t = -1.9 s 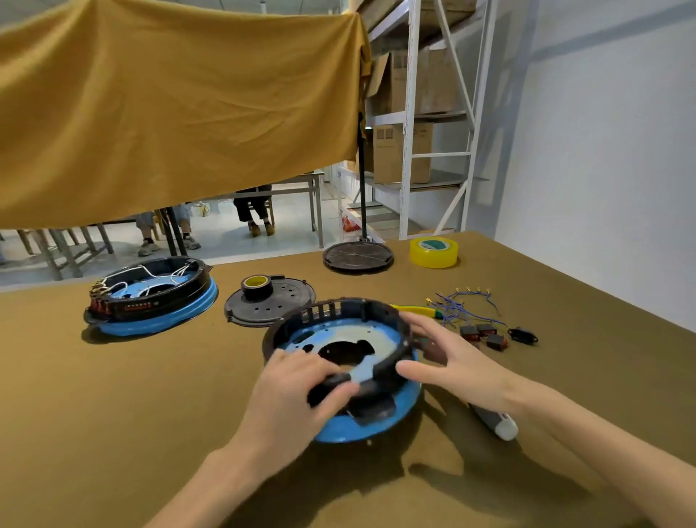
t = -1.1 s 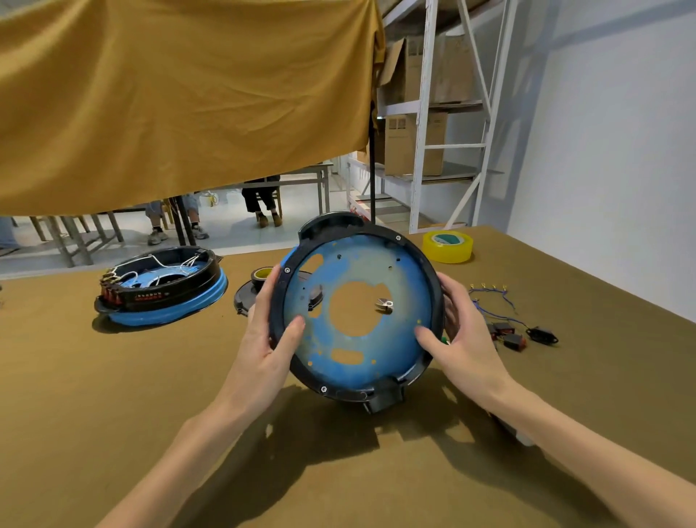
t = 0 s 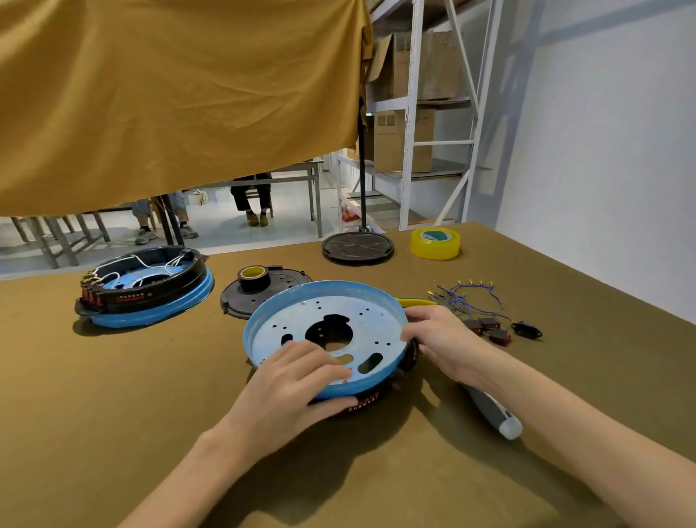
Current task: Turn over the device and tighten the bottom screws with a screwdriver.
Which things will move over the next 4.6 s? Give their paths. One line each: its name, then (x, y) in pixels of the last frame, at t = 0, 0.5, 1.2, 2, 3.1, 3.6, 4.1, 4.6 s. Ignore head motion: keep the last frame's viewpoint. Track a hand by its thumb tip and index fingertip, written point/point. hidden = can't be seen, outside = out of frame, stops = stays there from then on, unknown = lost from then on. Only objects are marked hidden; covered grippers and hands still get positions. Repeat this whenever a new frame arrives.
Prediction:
round blue and black device housing: (329, 341) (335, 346) (337, 334) (393, 283) (433, 282) (379, 286) (375, 352) (373, 357)
grey and white screwdriver: (488, 408) (483, 401) (404, 345) (450, 251) (509, 263) (495, 264) (406, 280) (353, 265)
left hand: (351, 395)/(345, 369) (304, 347)/(316, 356) (285, 340)/(254, 310) (361, 275)/(345, 226) (444, 279)/(410, 239) (350, 243)/(350, 228) (298, 289)/(325, 311) (289, 301)/(319, 315)
right hand: (400, 343)/(386, 320) (444, 368)/(464, 358) (381, 340)/(393, 340) (417, 262)/(415, 261) (471, 257)/(459, 258) (436, 265)/(447, 249) (407, 295)/(406, 279) (388, 277)/(391, 269)

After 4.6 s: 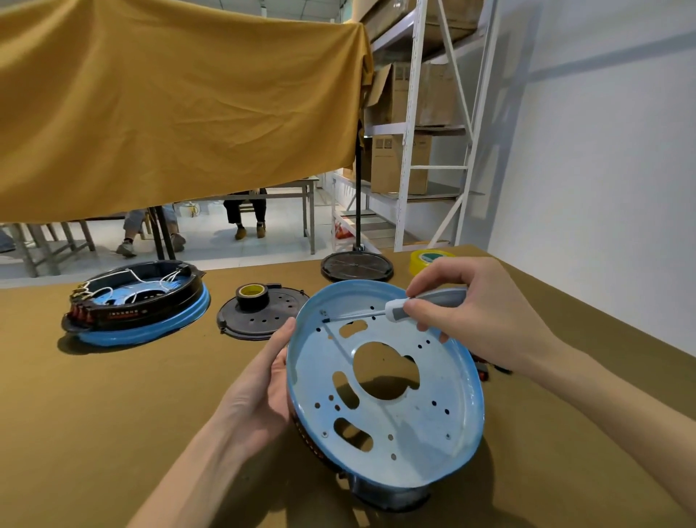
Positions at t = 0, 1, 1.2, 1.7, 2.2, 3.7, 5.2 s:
round blue and black device housing: (385, 386) (385, 387) (378, 389) (422, 416) (426, 425) stops
grey and white screwdriver: (411, 306) (379, 251) (354, 256) (340, 267) (352, 279) (346, 279) (346, 291)
long silver screw: (324, 316) (322, 312) (314, 320) (336, 360) (337, 368) (341, 369) (341, 376)
left hand: (300, 325)/(328, 340) (295, 328)/(321, 346) (295, 334)/(321, 348) (332, 362)/(338, 395) (338, 378)/(336, 400) (338, 375)/(334, 397) (339, 386)/(339, 405)
right hand: (404, 304)/(408, 296) (358, 234)/(382, 214) (327, 216)/(376, 232) (317, 242)/(350, 240) (320, 244)/(367, 249) (334, 271)/(325, 253) (338, 289)/(324, 267)

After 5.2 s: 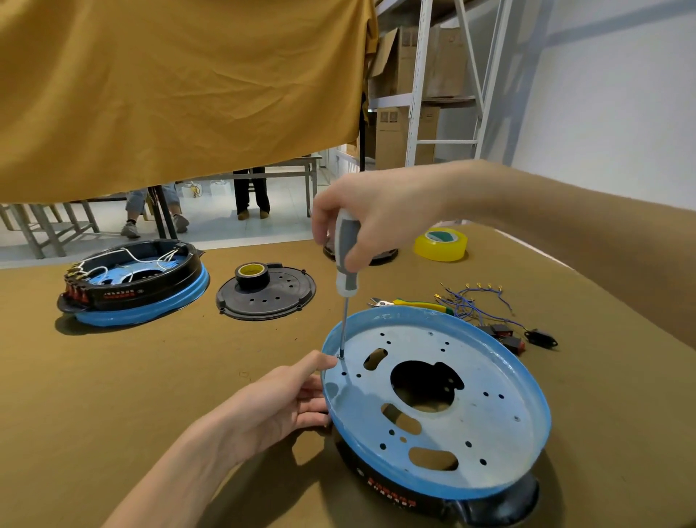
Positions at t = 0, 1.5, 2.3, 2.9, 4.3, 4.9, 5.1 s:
right hand: (338, 266)/(323, 242) (321, 253)/(344, 245) (335, 263)/(327, 245) (312, 243)/(361, 233) (340, 255)/(327, 235) (328, 254)/(333, 235) (314, 256)/(339, 238)

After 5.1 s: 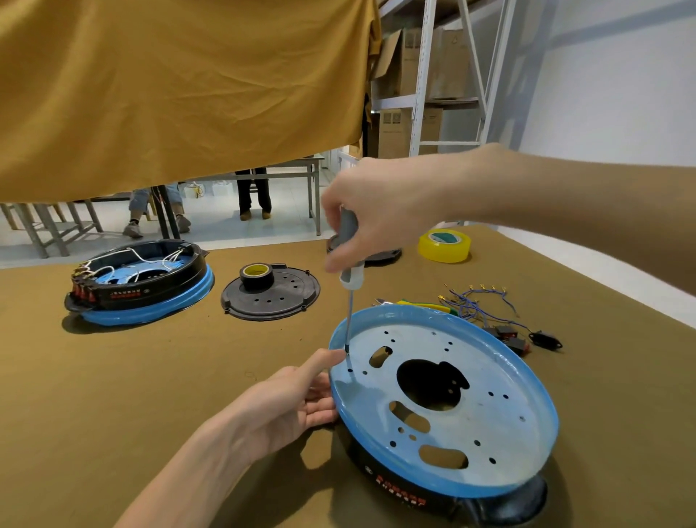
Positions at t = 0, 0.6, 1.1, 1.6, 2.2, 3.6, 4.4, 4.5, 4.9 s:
round blue and black device housing: (442, 407) (442, 408) (443, 410) (443, 411) (440, 408) (400, 404) (367, 361) (372, 361) (379, 358)
grey and white screwdriver: (352, 268) (348, 268) (360, 270) (349, 269) (369, 268) hidden (488, 376) stops
long silver screw: (347, 354) (346, 356) (346, 358) (346, 359) (347, 354) (327, 340) (289, 318) (297, 308) hidden
left hand: (351, 358)/(349, 380) (351, 360)/(346, 378) (348, 362)/(351, 384) (349, 362)/(351, 385) (349, 356)/(349, 378) (320, 334)/(334, 362) (273, 307)/(291, 346) (273, 319)/(289, 340) (296, 335)/(297, 346)
right hand: (322, 257)/(347, 239) (338, 264)/(322, 241) (322, 247)/(363, 238) (331, 260)/(331, 242) (339, 254)/(359, 234) (470, 317)/(471, 318) (387, 302)/(380, 296) (357, 293)/(358, 289) (302, 295)/(298, 290)

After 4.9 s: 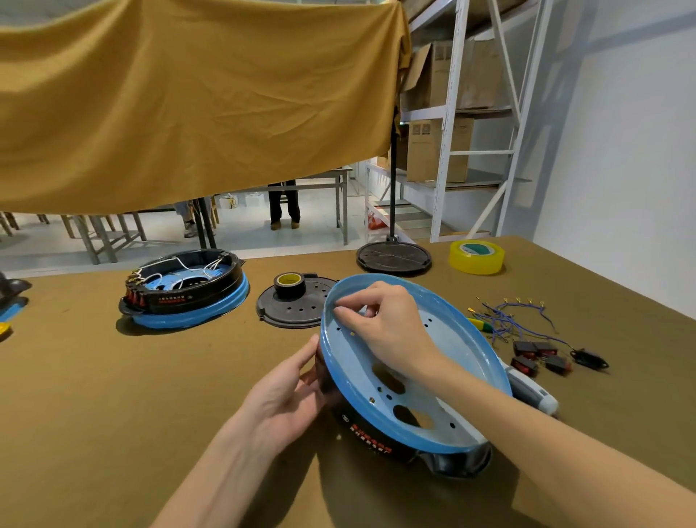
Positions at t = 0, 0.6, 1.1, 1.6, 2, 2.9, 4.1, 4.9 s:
round blue and black device housing: (411, 370) (408, 381) (414, 378) (416, 385) (427, 400) (436, 393) (357, 344) (399, 352)
long silver screw: hidden hidden hidden hidden hidden (366, 302) (479, 340) (431, 331)
left hand: (330, 344)/(330, 356) (337, 337)/(327, 363) (337, 331)/(336, 351) (339, 335)/(336, 368) (337, 341)/(337, 401) (338, 337)/(344, 388) (281, 315)/(286, 347) (340, 340)/(329, 374)
right hand: (336, 305)/(332, 300) (325, 336)/(321, 333) (333, 330)/(327, 327) (330, 336)/(329, 340) (332, 353)/(340, 365) (373, 292)/(373, 295) (487, 345)/(483, 346) (483, 318)/(477, 317)

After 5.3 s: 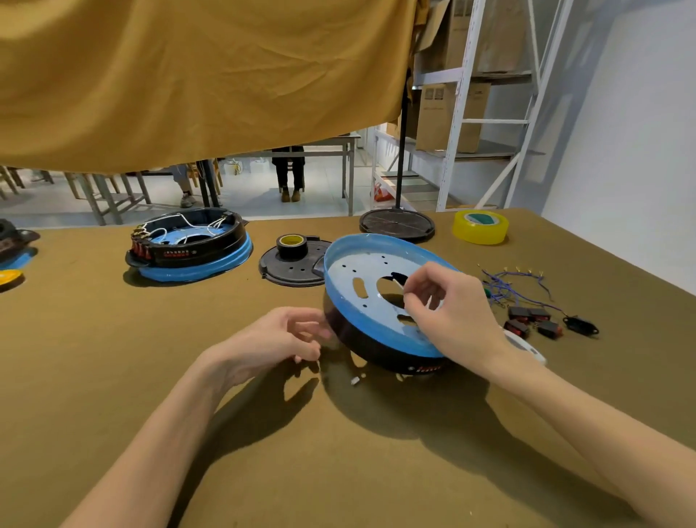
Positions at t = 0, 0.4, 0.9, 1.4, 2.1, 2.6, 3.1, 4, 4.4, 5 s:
round blue and black device housing: (389, 303) (387, 312) (387, 312) (387, 312) (389, 312) (384, 312) (379, 320) (405, 314) (422, 314) (436, 320)
grey and white screwdriver: (521, 345) (521, 345) (521, 345) (521, 345) (521, 345) (521, 345) (512, 333) (445, 221) (450, 196) (526, 185)
long silver screw: (397, 282) (405, 286) (399, 279) (359, 291) (478, 304) (484, 304) (489, 305) hidden hidden hidden
small metal spacer nut: (356, 380) (355, 356) (353, 326) (352, 295) hidden hidden (498, 311) hidden hidden hidden
left hand: (322, 357)/(337, 329) (368, 381)/(342, 374) (351, 350)/(346, 360) (358, 290)/(365, 292) (336, 309)/(316, 270) (322, 313)/(327, 283) (327, 323)/(321, 315) (340, 289)/(328, 297) (347, 296)/(354, 285) (355, 301)/(370, 277)
right hand: (407, 295)/(403, 294) (412, 285)/(411, 284) (420, 277)/(407, 275) (360, 300)/(363, 286) (489, 302)/(481, 301) (449, 298)/(454, 270) (492, 341)/(511, 323) (422, 205)/(428, 223) (451, 186)/(455, 210) (538, 161)/(531, 202)

